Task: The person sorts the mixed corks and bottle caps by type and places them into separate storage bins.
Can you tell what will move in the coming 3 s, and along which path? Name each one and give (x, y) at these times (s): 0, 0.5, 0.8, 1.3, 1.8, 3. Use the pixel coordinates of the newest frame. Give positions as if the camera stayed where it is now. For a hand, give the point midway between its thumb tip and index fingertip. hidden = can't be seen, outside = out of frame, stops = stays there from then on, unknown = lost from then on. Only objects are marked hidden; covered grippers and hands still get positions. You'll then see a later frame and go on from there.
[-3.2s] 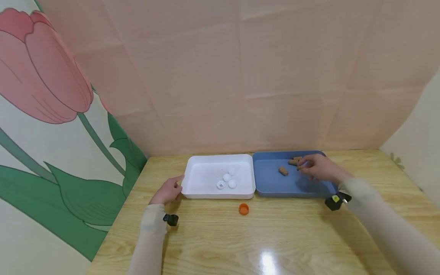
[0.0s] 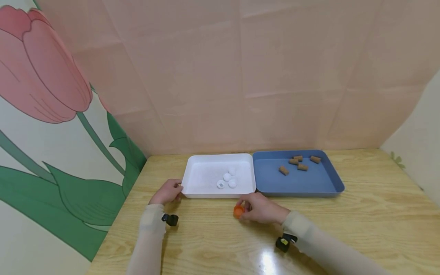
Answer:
orange bottle cap: (239, 211) (229, 195) (223, 183) (219, 170) (214, 170) (214, 172)
right hand: (246, 213) (237, 198) (231, 187) (226, 173) stops

